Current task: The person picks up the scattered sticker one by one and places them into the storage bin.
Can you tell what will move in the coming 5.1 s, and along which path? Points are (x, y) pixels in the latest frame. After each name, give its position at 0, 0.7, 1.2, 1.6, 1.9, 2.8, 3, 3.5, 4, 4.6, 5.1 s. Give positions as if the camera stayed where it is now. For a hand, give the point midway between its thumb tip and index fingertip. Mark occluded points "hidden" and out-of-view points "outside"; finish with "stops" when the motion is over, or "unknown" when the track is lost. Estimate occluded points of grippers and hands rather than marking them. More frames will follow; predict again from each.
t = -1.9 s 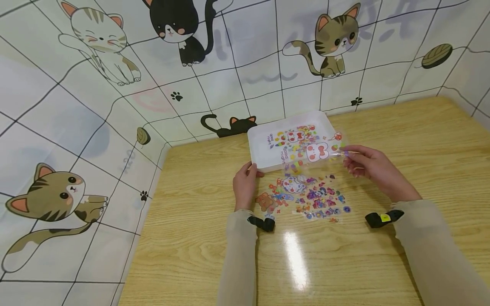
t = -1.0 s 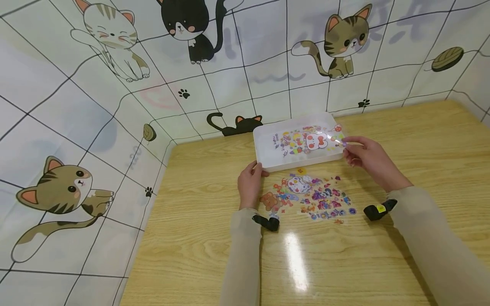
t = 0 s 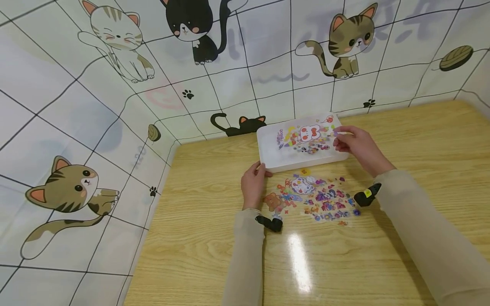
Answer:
right hand: (341, 132) (342, 132) (340, 133) (340, 133) (339, 134) (336, 135) (335, 136) (331, 139) (333, 137) stops

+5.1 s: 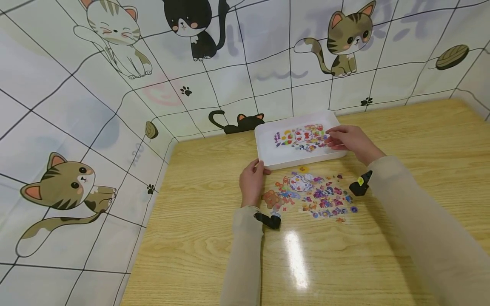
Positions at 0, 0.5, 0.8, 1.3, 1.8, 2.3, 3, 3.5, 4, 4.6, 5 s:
right hand: (333, 132) (336, 131) (338, 134) (341, 143) (345, 150) (343, 155) (340, 173) (340, 181) (342, 183) (342, 182) (343, 177)

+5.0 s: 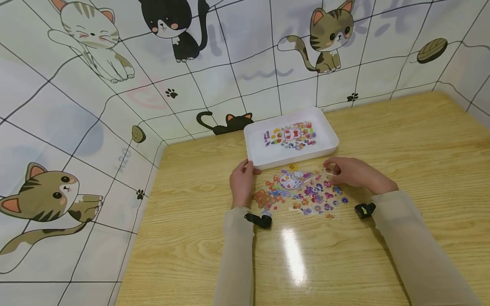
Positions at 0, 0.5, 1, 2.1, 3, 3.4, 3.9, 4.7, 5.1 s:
clear sticker sheet with small colorful ponies: (321, 192) (321, 192) (320, 193) (326, 196) (328, 193) stops
right hand: (331, 174) (332, 172) (335, 172) (341, 175) (347, 171) (350, 170) (352, 170) stops

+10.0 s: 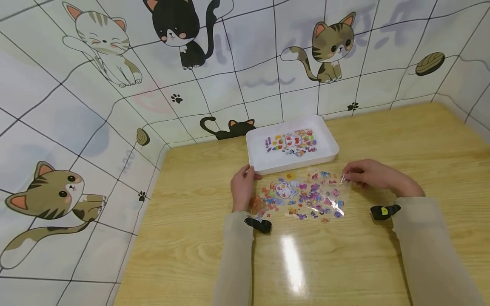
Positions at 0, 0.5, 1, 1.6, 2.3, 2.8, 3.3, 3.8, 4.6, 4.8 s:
clear sticker sheet with small colorful ponies: (320, 194) (320, 191) (326, 190) (332, 183) (319, 175) (308, 166) (302, 153) (294, 145) (289, 134) (289, 134)
right hand: (348, 177) (351, 171) (356, 168) (364, 162) (354, 161) (341, 159) (336, 152) (324, 148) (317, 138) (317, 137)

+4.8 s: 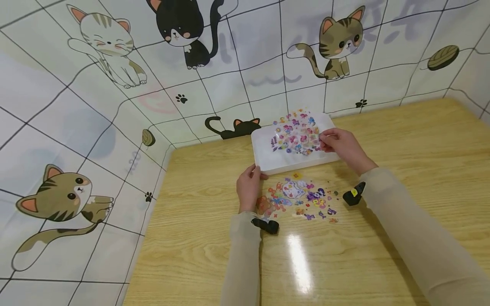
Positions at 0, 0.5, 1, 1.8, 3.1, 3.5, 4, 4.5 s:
clear sticker sheet with small colorful ponies: (296, 133) (299, 132) (301, 133) (303, 136) (304, 141) stops

